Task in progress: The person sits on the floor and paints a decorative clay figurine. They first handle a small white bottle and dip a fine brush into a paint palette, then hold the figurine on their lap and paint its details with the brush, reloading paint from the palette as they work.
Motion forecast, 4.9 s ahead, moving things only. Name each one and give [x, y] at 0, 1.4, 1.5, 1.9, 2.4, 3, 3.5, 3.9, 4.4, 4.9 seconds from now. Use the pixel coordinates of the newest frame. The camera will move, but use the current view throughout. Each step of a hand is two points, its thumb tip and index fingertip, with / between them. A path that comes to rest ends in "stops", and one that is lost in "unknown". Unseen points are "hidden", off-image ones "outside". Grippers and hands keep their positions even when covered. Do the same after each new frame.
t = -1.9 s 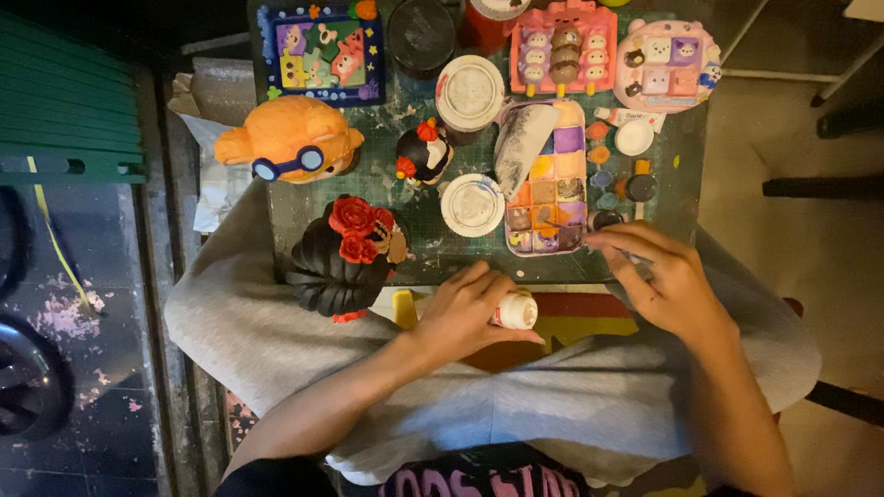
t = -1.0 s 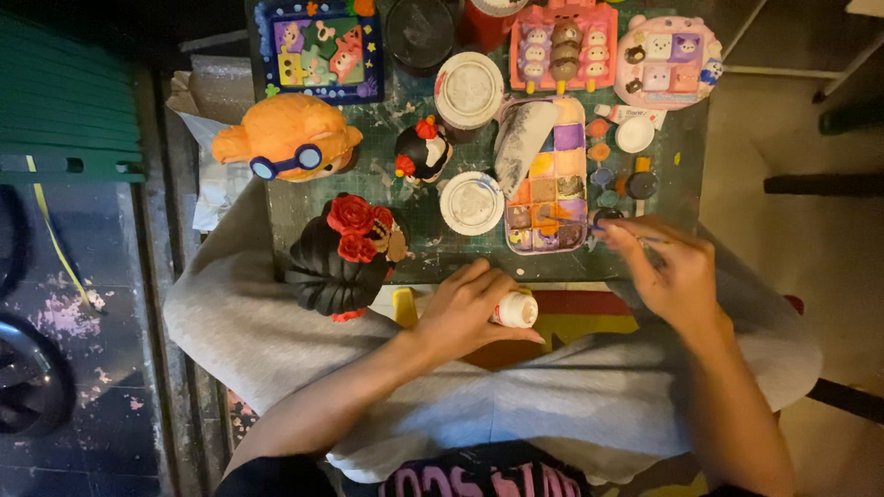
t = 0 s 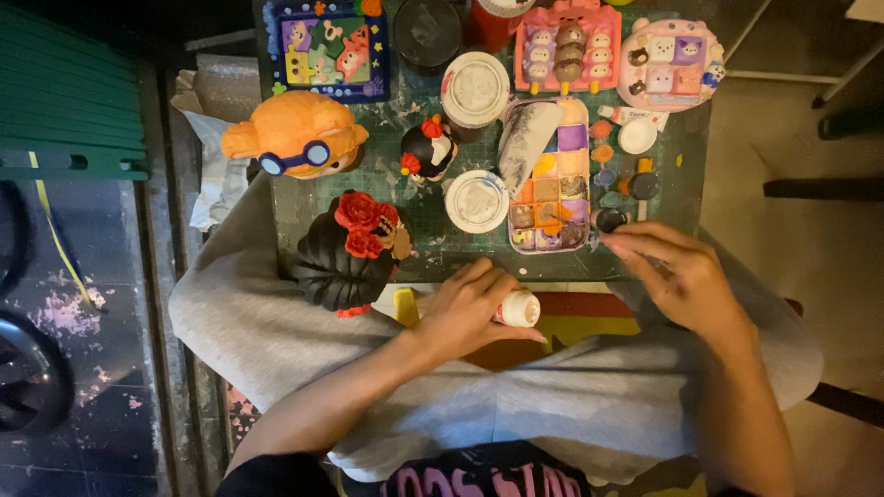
small white paint bottle: [515, 309] [515, 310] [515, 309] [515, 309] [515, 310] [507, 297] [492, 268] [494, 264] [497, 275] [503, 284]
fine paintbrush: [608, 237] [604, 237] [601, 244] [600, 246] [614, 238] [619, 233] [614, 237] [670, 187] [756, 111] [756, 89]
left hand: [537, 341]/[512, 294] [538, 341]/[507, 294] [538, 340]/[507, 295] [537, 340]/[508, 292] [536, 341]/[506, 294] [532, 329]/[515, 272] [520, 284]/[493, 240] [519, 279]/[492, 238] [526, 292]/[496, 257] [530, 296]/[500, 273]
right hand: [620, 252]/[609, 235] [615, 259]/[603, 238] [615, 265]/[600, 243] [609, 266]/[601, 245] [616, 237]/[608, 227] [621, 240]/[612, 226] [624, 249]/[610, 232] [704, 220]/[679, 228] [645, 151]/[631, 105] [624, 149]/[616, 107]

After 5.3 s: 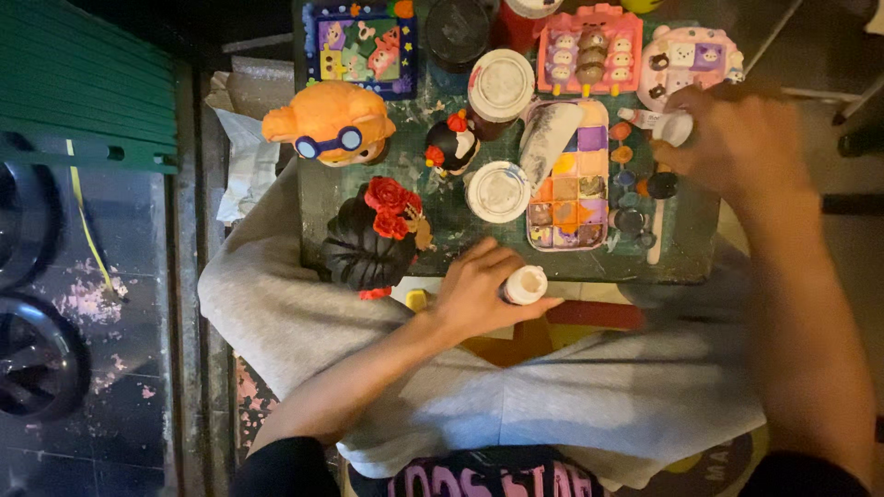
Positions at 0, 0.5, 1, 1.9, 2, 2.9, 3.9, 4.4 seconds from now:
small white paint bottle: [522, 287] [521, 306] [519, 313] [521, 316] [522, 315] [522, 312] [520, 325] [524, 333]
white bottle cap: [674, 128] [545, 290] [541, 305] [542, 310] [541, 307] [541, 311] [537, 325] [539, 332]
fine paintbrush: [723, 156] [656, 236] [587, 317] [617, 256] [620, 249] [633, 252] [630, 261] [612, 263]
left hand: [551, 305]/[523, 279] [547, 323]/[534, 290] [539, 329]/[527, 296] [554, 340]/[518, 301] [551, 333]/[522, 298] [532, 335]/[521, 296] [527, 342]/[524, 310] [520, 339]/[522, 312]
right hand: [654, 152]/[676, 110] [560, 318]/[572, 283] [566, 327]/[542, 290] [548, 334]/[553, 292] [543, 332]/[559, 293] [562, 339]/[550, 293] [538, 360]/[560, 307] [530, 352]/[551, 310]

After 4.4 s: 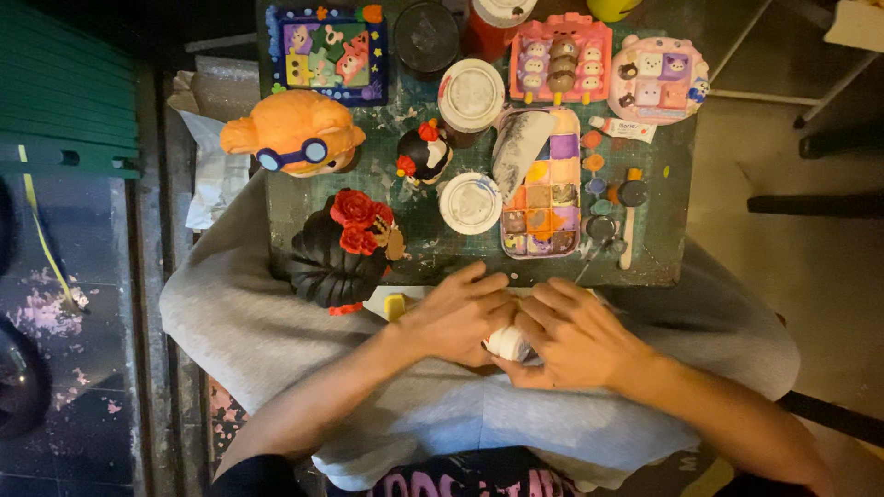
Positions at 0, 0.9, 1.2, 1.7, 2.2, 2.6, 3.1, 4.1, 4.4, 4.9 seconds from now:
small white paint bottle: [499, 342] [639, 151] [631, 155] stops
white bottle cap: [512, 344] [656, 146] stops
fine paintbrush: [584, 272] hidden hidden [564, 335] [527, 225] [548, 275] [685, 280] [580, 380] [569, 379] [567, 378]
black-haired figurine with red roses: [344, 251] [344, 251] [344, 251] [344, 251] [344, 251] [344, 251] [346, 248] [417, 335] stops
small crumpled tissue: hidden hidden hidden [475, 370] [434, 259] [400, 239] stops
left hand: [496, 347]/[497, 320] [501, 318]/[527, 310] [497, 338]/[522, 322] [480, 348]/[492, 268] [423, 334]/[411, 315] [374, 327]/[305, 310] [399, 269]/[302, 217] [410, 337]/[392, 259] stops
right hand: [505, 362]/[525, 319] [622, 158]/[672, 141] [654, 177]/[709, 163] [501, 374]/[486, 322] [464, 267]/[442, 246] [473, 314]/[465, 294] [805, 316]/[696, 300] [592, 406]/[573, 368] [568, 394]/[558, 365] [559, 396]/[553, 365]

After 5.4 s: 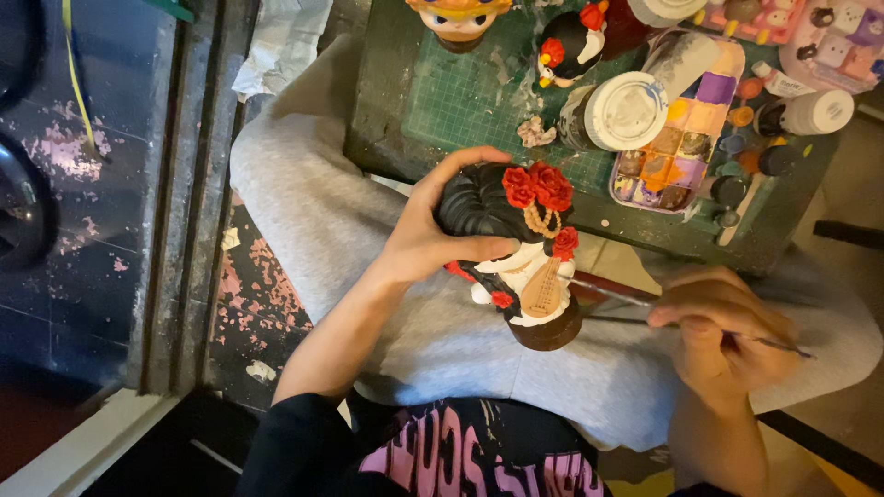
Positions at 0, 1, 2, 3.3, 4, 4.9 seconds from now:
fine paintbrush: [684, 315] [677, 310] [674, 297] [672, 312] [676, 295] [685, 308]
black-haired figurine with red roses: [511, 248] [509, 246] [508, 245] [507, 244] [506, 243] [517, 229]
left hand: [507, 250]/[505, 159] [507, 249]/[502, 159] [503, 249]/[500, 159] [501, 247]/[498, 156] [501, 246]/[498, 157] [507, 229]/[493, 139]
right hand: [694, 327]/[667, 307] [681, 314]/[663, 301] [693, 289]/[678, 285] [672, 305]/[668, 311] [680, 285]/[664, 286] [748, 322]/[706, 313]

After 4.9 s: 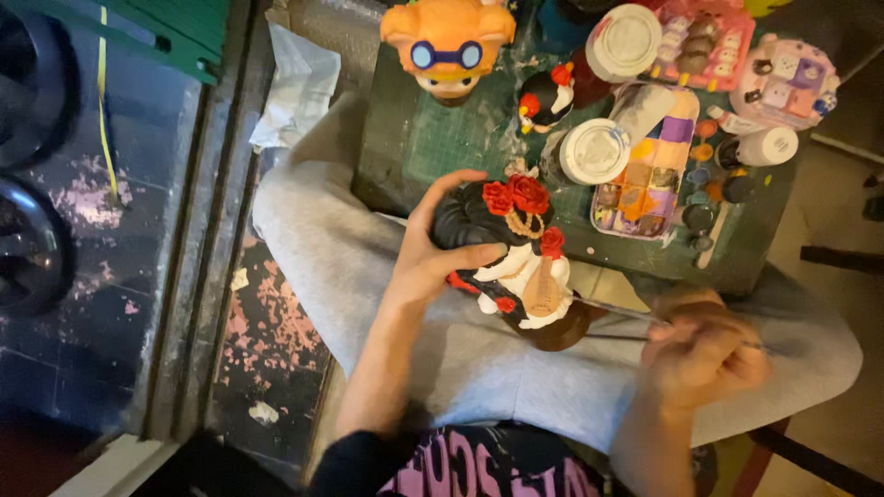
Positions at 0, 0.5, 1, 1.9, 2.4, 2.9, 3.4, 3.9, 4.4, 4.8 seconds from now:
fine paintbrush: [666, 323] [654, 309] stops
left hand: [498, 255]/[483, 177] [507, 269]/[494, 193] stops
right hand: [722, 333]/[686, 328] [708, 313]/[666, 317] [693, 306]/[661, 312] [684, 307]/[654, 313] [683, 309]/[653, 312] [688, 303]/[665, 302] [686, 305]/[659, 306] [684, 307]/[659, 309] [679, 310]/[655, 305] [677, 310]/[662, 306]

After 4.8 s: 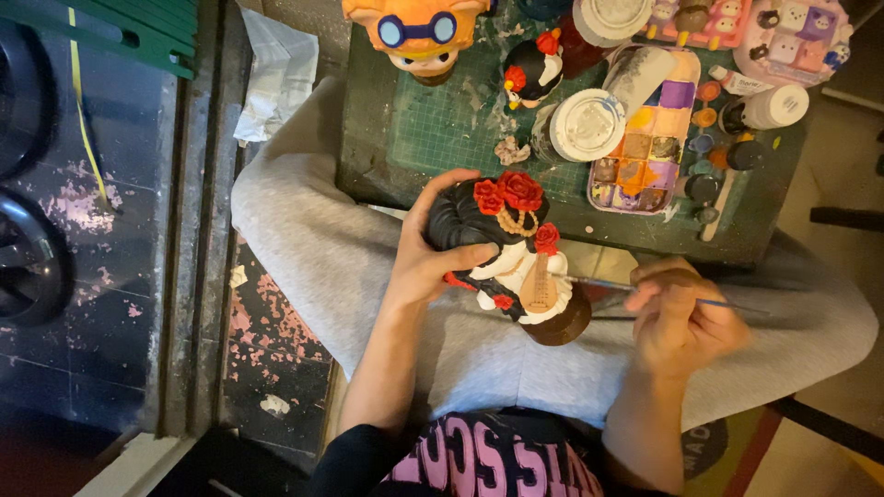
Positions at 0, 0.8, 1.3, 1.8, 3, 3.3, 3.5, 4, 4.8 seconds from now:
fine paintbrush: [660, 293] [660, 297] [657, 289] [650, 290] [657, 301] [658, 305] [671, 302] [703, 201] [686, 199]
right hand: [681, 289]/[665, 285] [683, 287]/[665, 287] [686, 290]/[662, 290] [677, 285]/[651, 290] [678, 291]/[653, 298] [682, 294]/[661, 297] [711, 306]/[690, 305] [709, 187]/[689, 196] [686, 180]/[679, 192]

